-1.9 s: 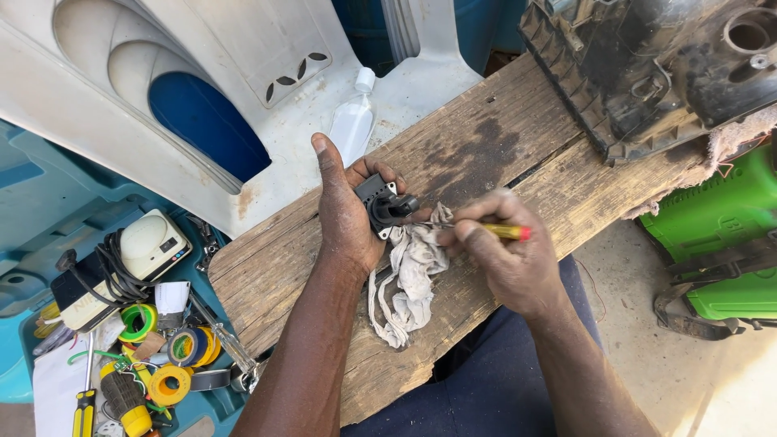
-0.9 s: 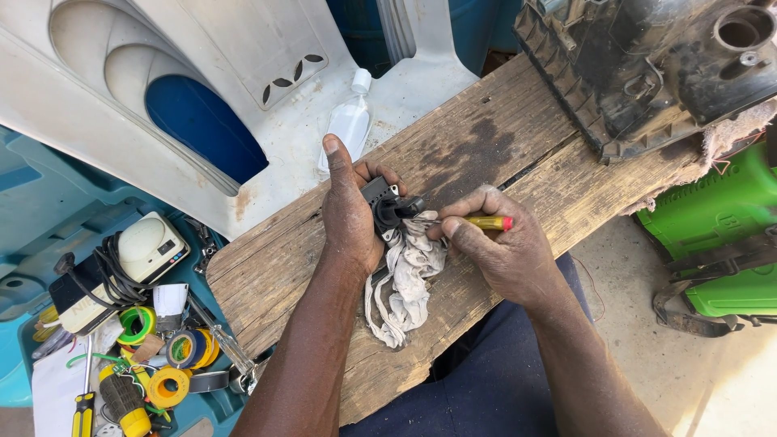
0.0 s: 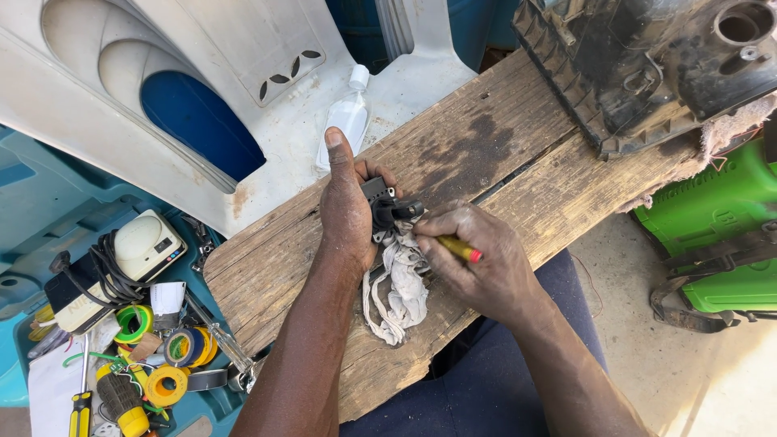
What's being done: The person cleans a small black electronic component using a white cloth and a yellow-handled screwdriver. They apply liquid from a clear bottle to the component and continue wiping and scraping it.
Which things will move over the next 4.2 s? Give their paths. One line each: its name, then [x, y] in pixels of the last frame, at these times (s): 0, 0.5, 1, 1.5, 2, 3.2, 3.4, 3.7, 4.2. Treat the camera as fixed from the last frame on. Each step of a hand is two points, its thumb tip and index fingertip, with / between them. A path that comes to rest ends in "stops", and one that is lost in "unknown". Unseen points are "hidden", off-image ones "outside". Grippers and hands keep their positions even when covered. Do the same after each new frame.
small black electronic component: [384, 206] [384, 209] [367, 205] [377, 208] [372, 209] [374, 199] [385, 207] [375, 196] [369, 199]
small yellow screwdriver with red cap: [453, 245] [455, 238] [451, 232] [465, 223] [484, 211] [451, 230] [460, 222] [427, 259] [448, 237]
left hand: [327, 143]/[399, 180] [324, 146]/[396, 183] [284, 151]/[372, 173] [312, 143]/[392, 185] [298, 147]/[384, 180] [291, 155]/[370, 172] [313, 152]/[385, 177] [299, 156]/[370, 173] [288, 160]/[362, 173]
right hand: [424, 241]/[421, 233] [425, 239]/[423, 234] [413, 229]/[416, 221] [425, 227]/[426, 222] [443, 209]/[443, 201] [410, 224]/[414, 218] [415, 220]/[424, 217] [402, 245]/[407, 244] [414, 229]/[421, 228]

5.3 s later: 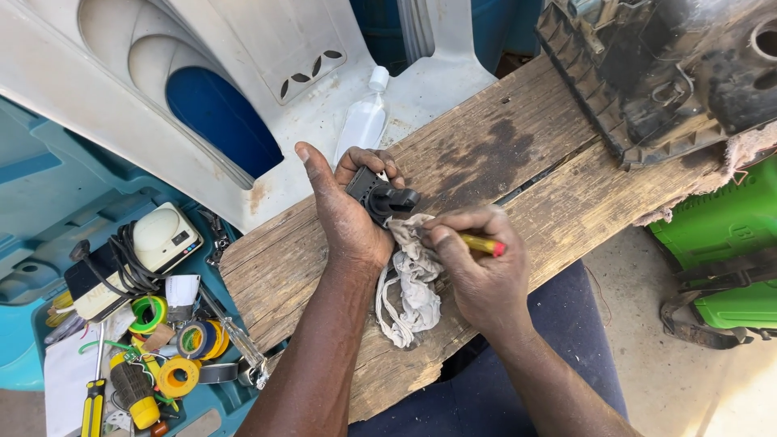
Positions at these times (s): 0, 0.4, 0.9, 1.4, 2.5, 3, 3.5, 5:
small black electronic component: [379, 197] [394, 198] [402, 195] [399, 192] [395, 197] [392, 183] [396, 185] hidden
white cloth: [412, 278] [412, 284] [415, 287] [410, 295] [406, 308] [399, 303] [396, 314] [421, 296]
small yellow screwdriver with red cap: [476, 243] [467, 239] [466, 245] [446, 254] [442, 262] [428, 259] [416, 250] [454, 216]
left hand: [293, 155]/[375, 168] [310, 156]/[391, 173] [340, 150]/[396, 174] [346, 151]/[389, 169] [339, 145]/[392, 173] [339, 150]/[377, 169] [332, 149]/[378, 171] [388, 168]/[442, 202]
right hand: [439, 232]/[451, 229] [429, 230]/[439, 225] [428, 235]/[439, 228] [408, 248]/[413, 224] [410, 249]/[410, 236] [409, 254]/[406, 221] [407, 246]/[400, 224] [423, 199]/[434, 200]

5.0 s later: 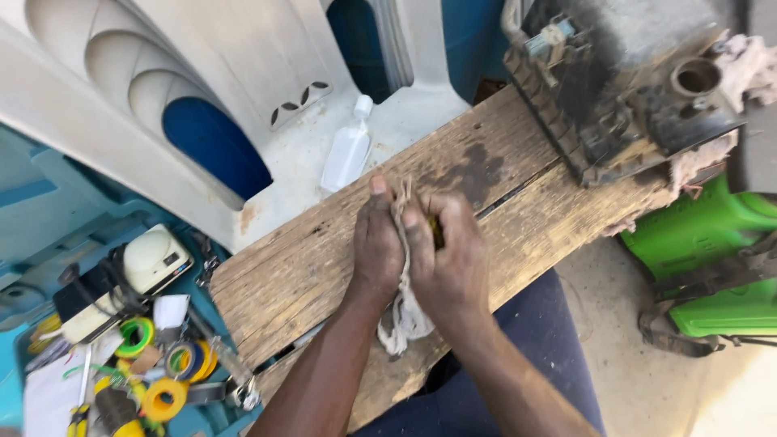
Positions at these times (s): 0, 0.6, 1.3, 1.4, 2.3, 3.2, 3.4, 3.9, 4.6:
small black electronic component: hidden hidden [397, 209] [399, 211] [417, 222] [412, 223] [412, 229] [406, 228] [395, 229]
white cloth: [407, 303] [407, 294] [408, 297] [409, 298] [432, 279] [436, 289] [437, 287] [432, 290] [423, 291]
small yellow screwdriver with red cap: [435, 229] [439, 230] [441, 228] [441, 234] [471, 215] [453, 214] [453, 215] [454, 216] [462, 228]
left hand: [374, 187]/[424, 217] [373, 181]/[414, 215] [364, 178]/[410, 201] [371, 179]/[412, 195] [412, 204]/[424, 166] [381, 219]/[394, 162] [378, 225]/[393, 166] [375, 212]/[408, 157] [351, 202]/[401, 184]
right hand: [406, 214]/[416, 215] [416, 216]/[422, 215] [410, 212]/[415, 208] [403, 218]/[412, 211] [428, 212]/[439, 210] [433, 229]/[429, 217] [426, 238]/[425, 227] [422, 228]/[425, 220] [423, 225]/[428, 211]

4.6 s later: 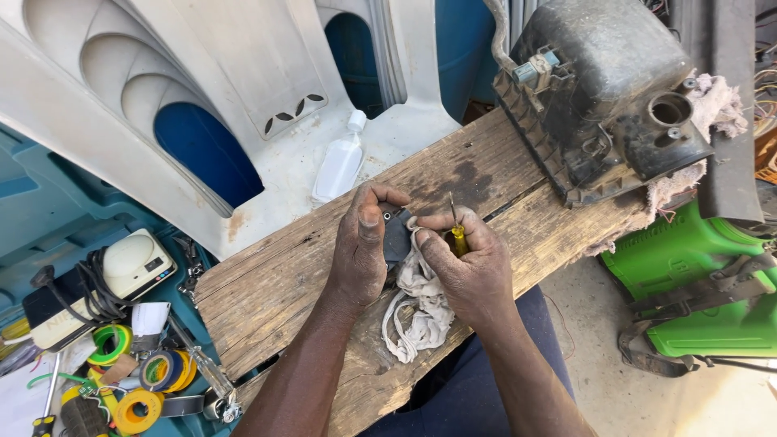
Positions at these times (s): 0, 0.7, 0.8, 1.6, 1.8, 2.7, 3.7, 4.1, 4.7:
small yellow screwdriver with red cap: [459, 237] [459, 236] [463, 239] [459, 253] [469, 248] [454, 259] [456, 258] [454, 261] hidden
left hand: [356, 208]/[402, 194] [360, 195]/[397, 202] [363, 195]/[398, 202] [380, 193]/[435, 214] [372, 194]/[428, 221] [364, 190]/[405, 203] [350, 188]/[400, 198] [351, 191]/[401, 201] [365, 192]/[409, 214]
right hand: [422, 233]/[427, 220] [440, 239]/[435, 227] [427, 245]/[439, 228] [417, 247]/[418, 239] [434, 248]/[437, 233] [424, 241]/[419, 229] [431, 241]/[425, 229] [424, 245]/[416, 234] [428, 243]/[419, 233]

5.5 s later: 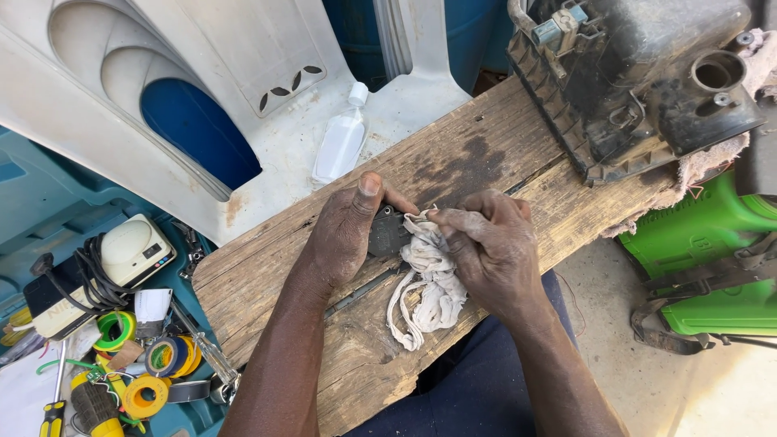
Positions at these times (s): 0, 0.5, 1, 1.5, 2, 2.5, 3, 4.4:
small black electronic component: [387, 232] [387, 236] [388, 241] [385, 234] [386, 240] [395, 243] [388, 231] [365, 192]
white cloth: [430, 274] [427, 283] [432, 282] [434, 275] [431, 284] [435, 284] [425, 291] [388, 289]
small yellow screwdriver with red cap: hidden hidden hidden hidden hidden hidden [451, 246] [429, 245]
left hand: [370, 175]/[418, 207] [373, 174]/[425, 210] [367, 177]/[408, 214] [357, 165]/[417, 215] [366, 176]/[410, 218] [370, 180]/[418, 217] [348, 179]/[409, 204] [286, 156]/[371, 161]
right hand: [446, 226]/[434, 220] [434, 224]/[425, 226] [432, 230]/[428, 237] [444, 224]/[437, 225] [430, 231]/[422, 236] [437, 224]/[425, 225] [420, 232]/[419, 221] [378, 245]/[405, 216]

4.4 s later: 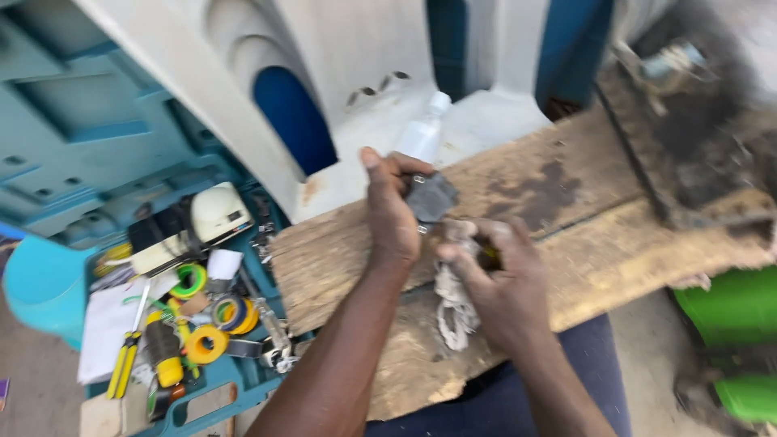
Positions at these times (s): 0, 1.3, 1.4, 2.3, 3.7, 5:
small black electronic component: [431, 199] [327, 180] [331, 179] [355, 190] [364, 197] [375, 211]
white cloth: [454, 291] [439, 274] stops
small yellow screwdriver with red cap: [488, 256] hidden hidden [548, 196] hidden [510, 172]
clear bottle with white cap: [421, 132] [421, 132] [383, 136] [513, 184] [473, 190] [463, 196]
left hand: [364, 157]/[439, 171] [245, 171]/[318, 151] [252, 169]/[320, 151] [283, 152]/[359, 157] [292, 157]/[379, 161] [308, 154]/[400, 182]
right hand: [439, 250]/[465, 226] [381, 138]/[413, 149] [353, 151]/[404, 148] [500, 196]/[541, 153] [468, 226]/[471, 175] [448, 214]/[434, 169]

